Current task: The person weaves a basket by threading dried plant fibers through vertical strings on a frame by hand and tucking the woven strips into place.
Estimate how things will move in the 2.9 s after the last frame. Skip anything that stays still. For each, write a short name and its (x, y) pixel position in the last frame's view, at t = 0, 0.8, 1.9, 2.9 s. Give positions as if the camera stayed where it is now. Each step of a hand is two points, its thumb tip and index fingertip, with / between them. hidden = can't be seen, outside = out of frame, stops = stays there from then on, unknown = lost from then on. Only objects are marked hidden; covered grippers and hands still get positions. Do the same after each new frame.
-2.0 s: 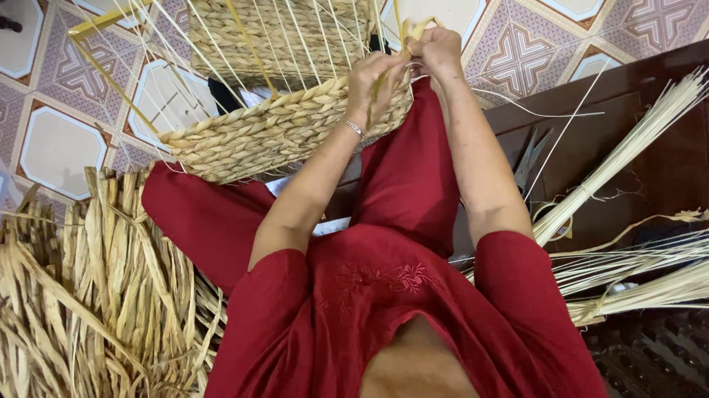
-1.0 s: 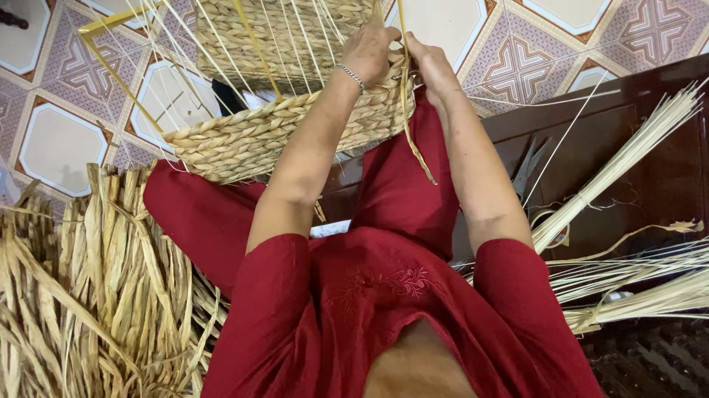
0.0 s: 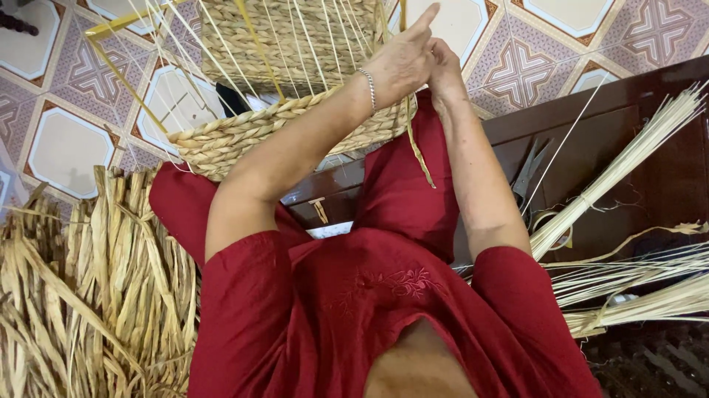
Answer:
partly woven basket on wire frame: (277, 122) (289, 125) (340, 108) (321, 125)
long dried fiber strip with thin tail: (385, 28) (388, 92) (290, 122) (287, 140)
wide dried fiber strip: hidden hidden (159, 208) (270, 186)
short dried fiber strip: (417, 144) (418, 137) (449, 120) (454, 117)
left hand: (409, 67)/(405, 60) (363, 151)/(359, 143) (148, 203)/(150, 208) (395, 63)/(406, 41)
right hand: (417, 54)/(416, 42) (412, 50)/(415, 37) (435, 51)/(449, 31) (452, 18)/(450, 8)

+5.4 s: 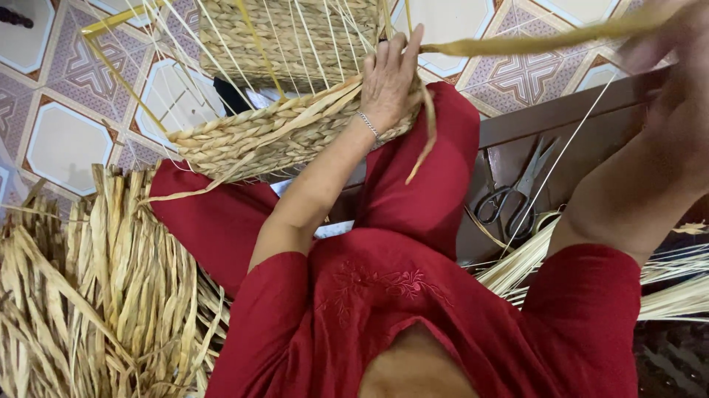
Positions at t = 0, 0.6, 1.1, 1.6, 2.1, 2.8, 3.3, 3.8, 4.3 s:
partly woven basket on wire frame: (294, 127) (289, 135) (295, 139) stops
long dried fiber strip with thin tail: (277, 135) (264, 153) (269, 155) (280, 151) (288, 155) (292, 151) (289, 156) (286, 168) (275, 160)
wide dried fiber strip: (532, 44) (269, 50) (305, 64) (312, 57) (315, 61) (311, 44) (316, 43) (303, 103) (354, 95)
short dried fiber strip: (428, 133) (381, 65) (372, 77) (398, 46) (392, 34) (388, 33) (393, 30) (375, 147) (382, 126)
left hand: (422, 83)/(418, 26) (353, 41)/(363, 39) (372, 95)/(339, 54) (378, 95)/(380, 79) (364, 66)/(364, 61) (353, 112)/(370, 133) (368, 49)/(369, 36) (382, 98)/(384, 82) (348, 93)/(346, 92)
right hand: (642, 76)/(672, 45) (401, 74)/(394, 42) (401, 59)/(400, 59) (401, 65)/(401, 59) (404, 65)/(404, 65) (400, 58)/(399, 59) (402, 62)/(398, 61) (394, 66)/(393, 64) (399, 53)/(403, 57)

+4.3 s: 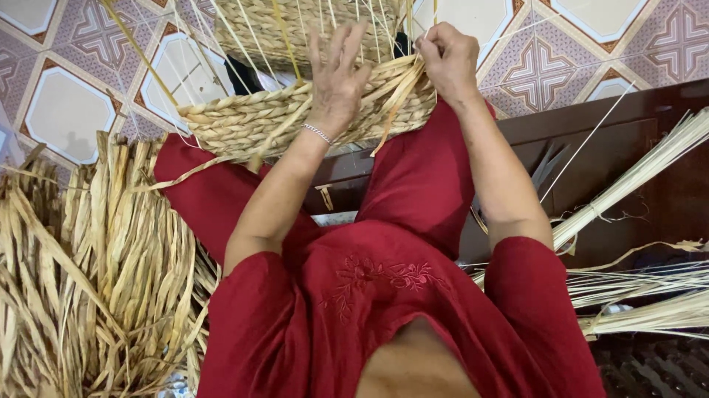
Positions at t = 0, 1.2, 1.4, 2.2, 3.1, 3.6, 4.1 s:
long dried fiber strip with thin tail: (282, 130) (276, 29) (280, 47) (278, 78) (263, 121) (245, 124) (237, 129)
wide dried fiber strip: (371, 75) (304, 140) (294, 143) (238, 169) (313, 149) (287, 142) (314, 9)
short dried fiber strip: (394, 111) (396, 13) (399, 10) hidden hidden hidden hidden
left hand: (366, 72)/(364, 70) (391, 58)/(387, 54) (391, 37)/(391, 34) (364, 86)/(366, 51) (390, 96)/(391, 73) (360, 80)/(362, 75) (380, 67)/(387, 58)
right hand: (422, 37)/(426, 43) (417, 52)/(415, 49) (418, 51)/(416, 46) (408, 53)/(407, 57) (404, 46)/(393, 38) (403, 59)/(392, 47) (399, 51)/(400, 48)

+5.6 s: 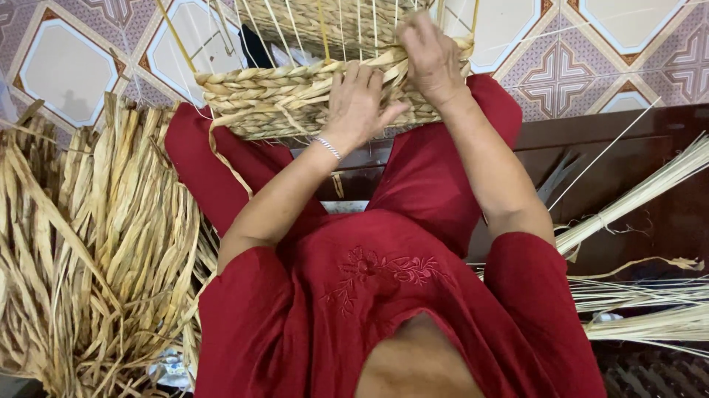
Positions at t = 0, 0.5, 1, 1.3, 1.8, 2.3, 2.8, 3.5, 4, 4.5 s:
partly woven basket on wire frame: (330, 94) (332, 98) (334, 95) (336, 96) (337, 99) (341, 100) (345, 96) (341, 100) (343, 98) (347, 96)
long dried fiber strip with thin tail: (266, 108) (272, 55) outside (294, 13) (261, 22) (267, 117) (288, 70) (272, 81) (243, 154) (326, 144)
wide dried fiber strip: (321, 88) (297, 106) (298, 105) (381, 75) (355, 118) (367, 110) (386, 89) (367, 28) (321, 43) (359, 67)
left hand: (396, 102)/(380, 76) (374, 59)/(370, 55) (385, 39)/(388, 33) (375, 20)/(385, 24) (374, 76)/(374, 31) (347, 88)/(354, 78) (364, 111)/(364, 97) (392, 30)/(380, 24) (369, 70)/(370, 61) (342, 76)/(340, 63)
right hand: (408, 38)/(403, 27) (404, 67)/(398, 48) (416, 51)/(417, 41) (415, 51)/(415, 41) (397, 63)/(398, 57) (404, 41)/(407, 48) (402, 45)/(394, 39) (403, 56)/(397, 53) (392, 50)/(388, 49) (393, 41)/(399, 24)

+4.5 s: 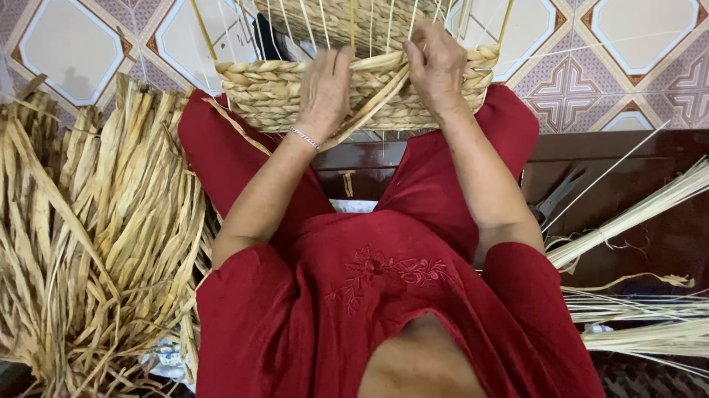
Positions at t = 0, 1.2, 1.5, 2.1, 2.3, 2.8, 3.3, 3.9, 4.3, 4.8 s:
partly woven basket on wire frame: (357, 92) (359, 96) (364, 95) (361, 96) (362, 95) (363, 97) (368, 97) stops
long dried fiber strip with thin tail: (332, 138) (313, 16) (307, 40) (360, 73) (270, 97) (262, 87) (262, 113) (275, 119) (262, 119) (200, 26)
wide dried fiber strip: (371, 64) (387, 66) (380, 77) (360, 112) (362, 109) (352, 42) (369, 31) (362, 66) (343, 64) (367, 72)
left hand: (352, 72)/(352, 59) (391, 29)/(393, 20) (354, 60)/(373, 67) (346, 82)/(340, 79) (345, 98)/(344, 67) (360, 52)/(361, 34) (373, 56)/(372, 58) (334, 68)/(334, 61) (355, 105)/(349, 84) (343, 53)/(358, 32)
right hand: (408, 41)/(416, 25) (404, 58)/(406, 56) (398, 53)/(397, 37) (395, 47)/(396, 59) (398, 45)/(409, 22) (386, 64)/(380, 55) (395, 53)/(392, 49) (390, 46)/(391, 50) (390, 40)/(378, 35) (383, 51)/(385, 49)

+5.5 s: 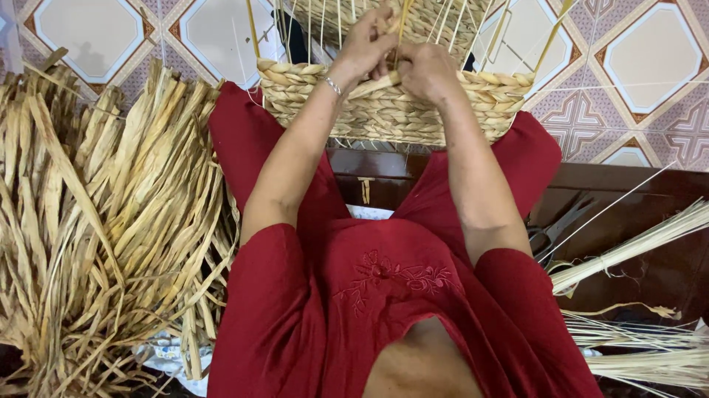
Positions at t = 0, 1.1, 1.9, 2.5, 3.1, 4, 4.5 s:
long dried fiber strip with thin tail: (388, 17) (325, 64) (325, 84) (285, 113) (338, 115) (328, 30) (286, 41)
wide dried fiber strip: (374, 85) (371, 78) (367, 62) (362, 51) (364, 67) (371, 75) (362, 88)
left hand: (394, 43)/(390, 15) (250, 56)/(267, 54) (363, 11)/(369, 27) (379, 79)/(387, 78) (349, 72)/(342, 67) (366, 79)/(369, 71) (349, 51)/(358, 54)
right hand: (403, 66)/(393, 67) (397, 53)/(409, 30) (401, 59)/(400, 51) (391, 54)/(389, 50) (390, 47)/(395, 43) (385, 62)/(381, 58) (385, 61)/(381, 60)

